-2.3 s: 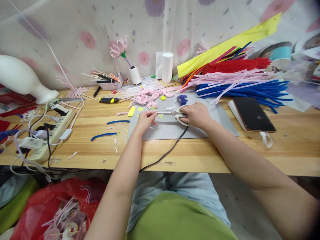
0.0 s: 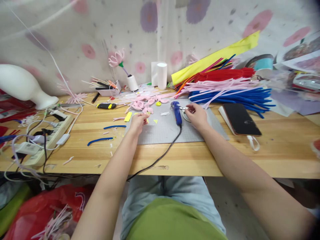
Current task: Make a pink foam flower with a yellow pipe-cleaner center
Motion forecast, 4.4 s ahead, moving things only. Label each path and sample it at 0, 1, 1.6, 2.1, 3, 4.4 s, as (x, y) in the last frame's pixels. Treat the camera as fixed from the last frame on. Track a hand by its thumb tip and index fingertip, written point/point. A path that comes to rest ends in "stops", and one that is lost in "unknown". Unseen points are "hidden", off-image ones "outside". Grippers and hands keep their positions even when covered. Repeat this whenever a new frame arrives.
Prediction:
white-handled scissors: (184, 111) (187, 111) (196, 108) (196, 108) (196, 108) (200, 108)
left hand: (150, 115)/(146, 117) (147, 117)/(146, 116) (149, 112)/(149, 118) (144, 112)/(141, 115) (144, 118)/(142, 118) (138, 116)/(137, 114)
right hand: (185, 110)/(185, 108) (185, 110)/(185, 109) (174, 111)/(176, 110) (178, 114)/(179, 111) (175, 121)/(181, 112) (204, 114)/(203, 110)

